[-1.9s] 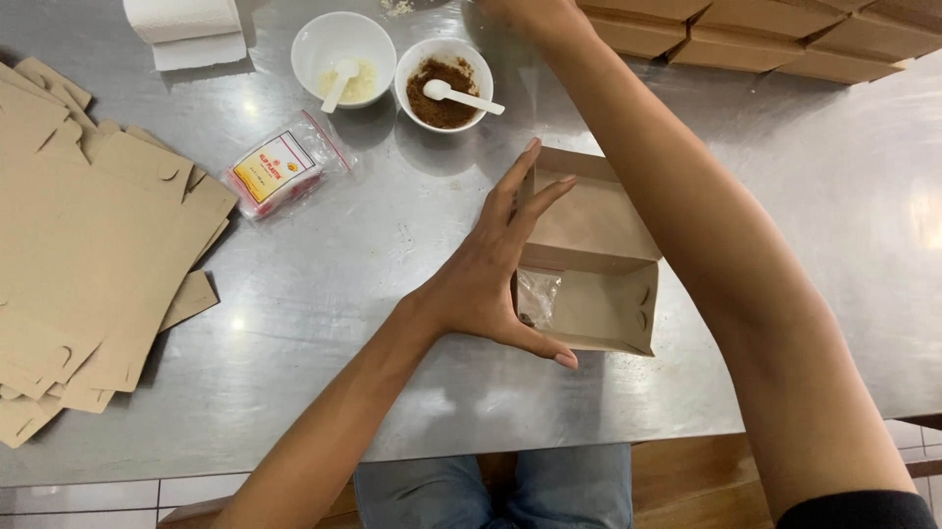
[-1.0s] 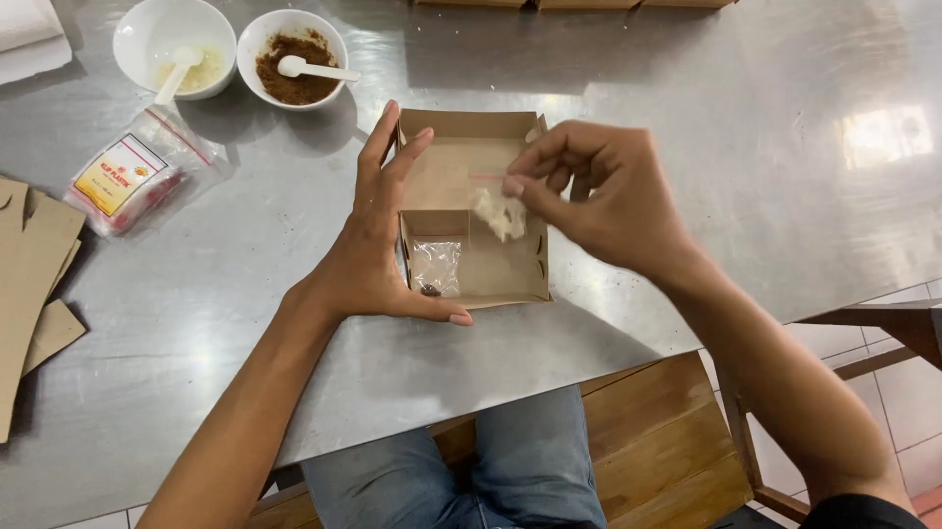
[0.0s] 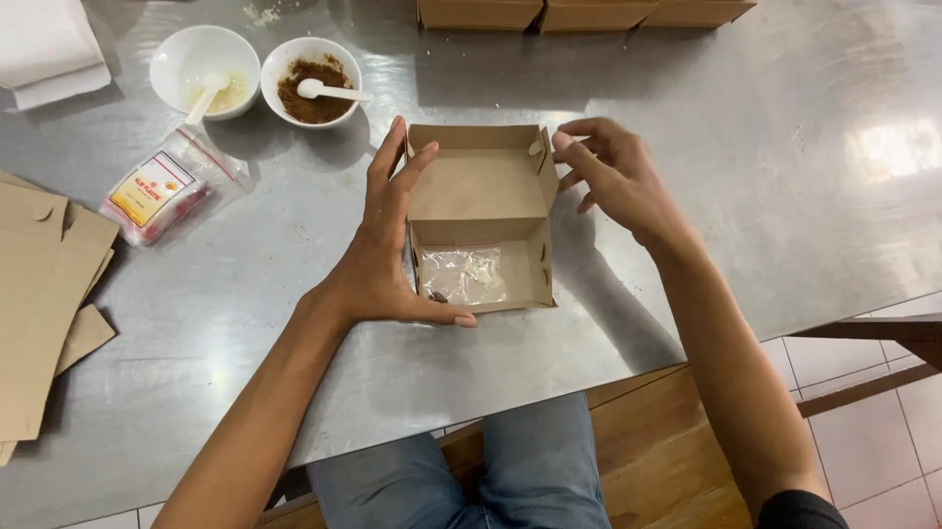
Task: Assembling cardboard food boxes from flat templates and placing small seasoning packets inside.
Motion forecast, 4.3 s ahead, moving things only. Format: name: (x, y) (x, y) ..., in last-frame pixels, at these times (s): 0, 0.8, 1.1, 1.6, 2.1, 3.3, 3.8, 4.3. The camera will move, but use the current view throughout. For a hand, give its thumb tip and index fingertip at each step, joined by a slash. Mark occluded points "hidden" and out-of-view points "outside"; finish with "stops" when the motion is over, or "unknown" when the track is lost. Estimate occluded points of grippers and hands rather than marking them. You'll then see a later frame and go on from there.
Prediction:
assembled cardboard food box: (481, 219) (508, 153) (507, 138) (492, 121) (462, 117) (425, 135) stops
small packet of white seasoning: (480, 275) (492, 212) (480, 196) (467, 177) (452, 185) hidden hidden hidden
small packet of brown seasoning: (440, 276) (452, 215) hidden hidden hidden hidden hidden hidden
left hand: (477, 328)/(432, 150) (510, 286)/(391, 152) (500, 266)/(414, 167) (448, 219)/(398, 166) (479, 235)/(332, 143) (461, 223)/(353, 126) (468, 217)/(429, 160) (462, 206)/(446, 177)
right hand: (556, 140)/(550, 148) (588, 110)/(567, 87) (592, 111)/(584, 119) (571, 110)/(568, 75) (547, 149)/(586, 62) (502, 202)/(521, 132) (488, 199)/(516, 125) (488, 204)/(511, 141)

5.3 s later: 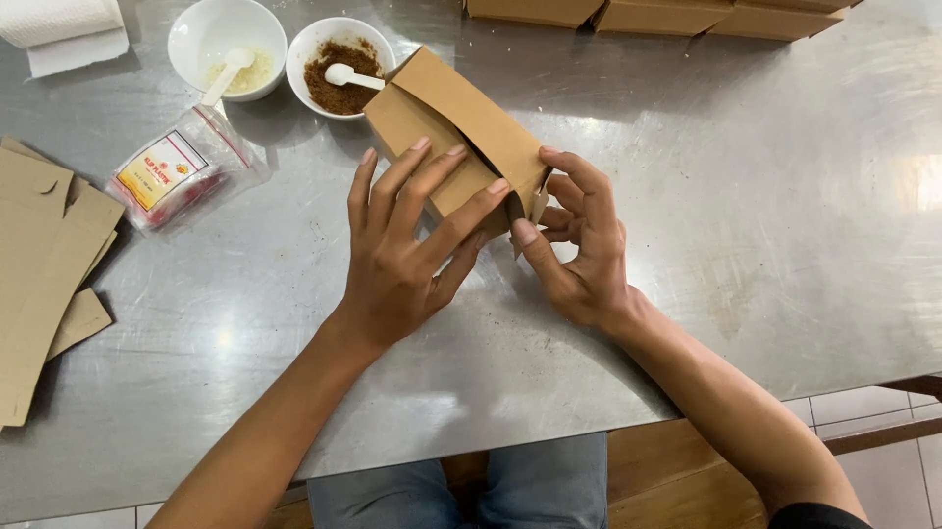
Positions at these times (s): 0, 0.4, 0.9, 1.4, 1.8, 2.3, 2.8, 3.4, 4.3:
assembled cardboard food box: (456, 143) (452, 148) (452, 172) (453, 176) (454, 166) (460, 164) (459, 157) (459, 161) (436, 170)
left hand: (490, 220)/(500, 187) (487, 224)/(500, 195) (506, 366)/(398, 202) (505, 344)/(434, 210) (477, 249)/(463, 236) (468, 235)/(464, 225) (473, 233)/(480, 221) (479, 229)/(481, 219) (483, 337)/(418, 194)
right hand: (521, 224)/(547, 159) (516, 225)/(542, 163) (515, 305)/(510, 191) (512, 280)/(515, 206) (521, 252)/(522, 197) (526, 232)/(526, 179) (525, 227)/(527, 169) (504, 239)/(519, 163) (474, 288)/(490, 181)

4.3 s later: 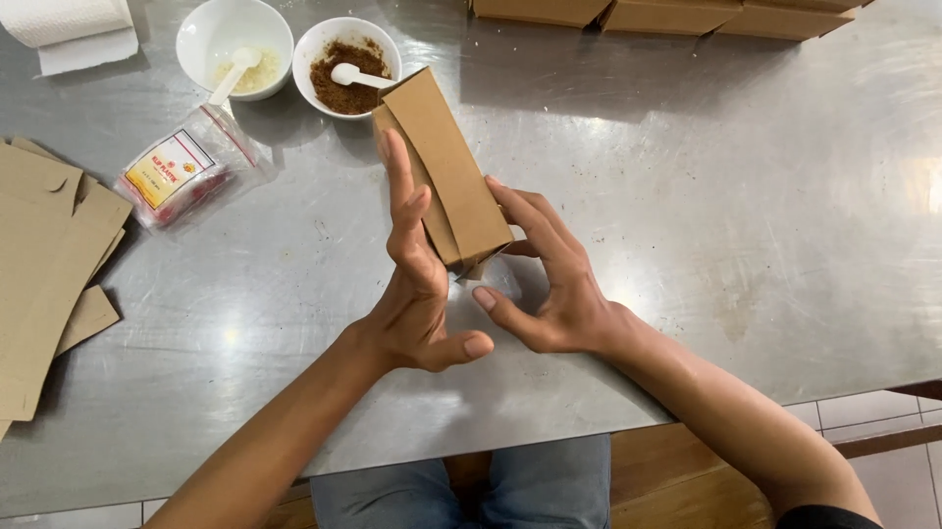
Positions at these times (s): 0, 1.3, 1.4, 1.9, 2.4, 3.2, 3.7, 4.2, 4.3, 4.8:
assembled cardboard food box: (443, 170) (506, 177) (504, 189) (526, 191) (553, 196) outside (896, 16) outside stops
left hand: (488, 339)/(425, 195) (483, 289)/(413, 192) (484, 268)/(392, 168) (492, 244)/(461, 187) (509, 272)/(495, 202) (500, 266)/(483, 195) (511, 266)/(499, 199) (522, 270)/(515, 204) (520, 267)/(513, 204) (515, 251)/(517, 218)
right hand: (480, 289)/(497, 182) (532, 235)/(521, 179) (538, 248)/(521, 183) (558, 240)/(553, 172) (579, 263)/(579, 220) (926, 105)/outside (887, 55)/outside (895, 57)/outside (916, 52)/outside outside

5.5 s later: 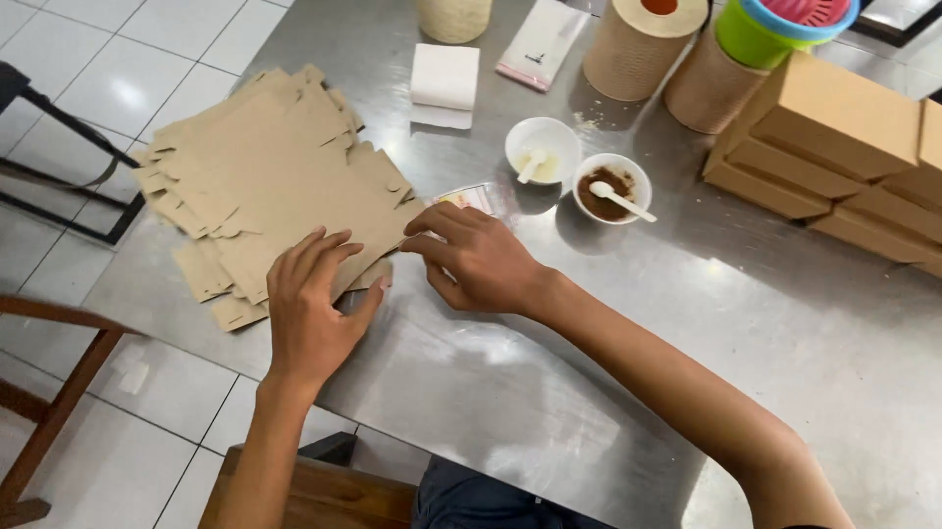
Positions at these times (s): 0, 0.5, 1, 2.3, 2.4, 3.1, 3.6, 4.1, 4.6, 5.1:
flat cardboard box template: (294, 198) (294, 198) (354, 204) (739, 374) (741, 375) (679, 366) (662, 353) (656, 377) (583, 338) (569, 335)
left hand: (387, 279)/(362, 250) (356, 275)/(348, 258) (298, 221)/(298, 213) (688, 474)/(689, 467) (693, 460)/(697, 454) (650, 431)/(647, 428) (624, 429)/(627, 422) (700, 512)/(695, 517) (727, 440)/(709, 438) (703, 369)/(701, 315)
right hand: (434, 251)/(407, 247) (387, 252)/(380, 237) (420, 200)/(399, 146) (848, 361)/(795, 344) (861, 359)/(813, 339) (846, 357)/(842, 334) (838, 353)/(841, 319) (855, 354)/(835, 322) (801, 362)/(791, 366) (780, 358)/(771, 334)

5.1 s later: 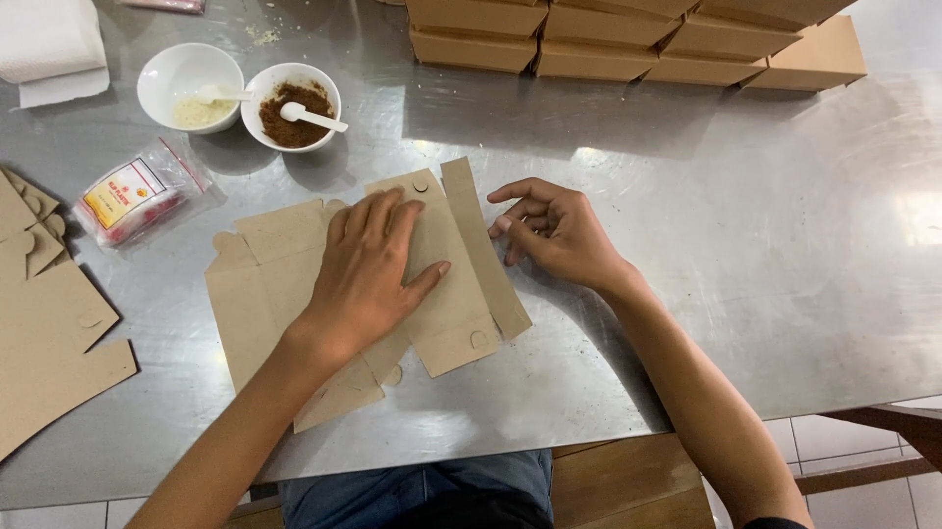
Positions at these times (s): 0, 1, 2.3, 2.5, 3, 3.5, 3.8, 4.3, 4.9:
flat cardboard box template: (361, 287) (336, 282) stops
left hand: (444, 269)/(424, 214) (455, 346)/(449, 209) (448, 336)/(463, 239) (447, 337)/(461, 239) (443, 317)/(461, 239) (444, 318)/(456, 233) stops
right hand: (503, 222)/(489, 200) (455, 274)/(450, 225) (460, 281)/(488, 276) (457, 298)/(485, 290) (447, 356)/(476, 343) (454, 336)/(480, 324) (465, 285)/(494, 282) (472, 245)/(496, 250) (453, 325)/(479, 311)

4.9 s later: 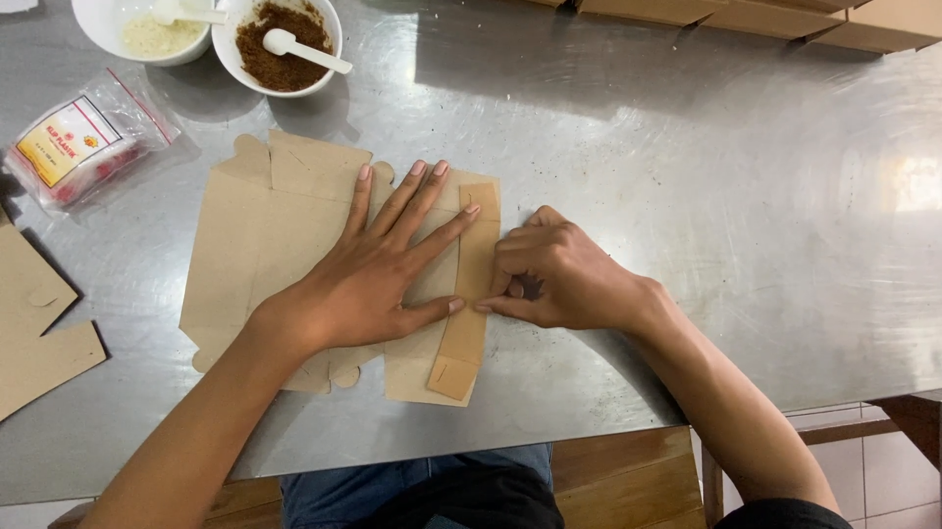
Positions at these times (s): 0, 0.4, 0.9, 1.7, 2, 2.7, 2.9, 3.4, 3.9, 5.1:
left hand: (462, 304)/(479, 206) (464, 303)/(482, 206) (463, 303)/(481, 207) (463, 305)/(480, 207) (464, 304)/(481, 208) (466, 306)/(481, 205) (465, 305)/(483, 206) (464, 306)/(481, 207) (464, 306)/(481, 207) (454, 353)/(479, 209)
right hand: (475, 313)/(504, 299) (471, 350)/(501, 336) (481, 297)/(511, 290) (492, 235)/(521, 239) (483, 268)/(523, 266) (470, 337)/(505, 322) (467, 356)/(504, 344) (479, 310)/(508, 301) (493, 228)/(521, 237) (476, 368)/(508, 333)

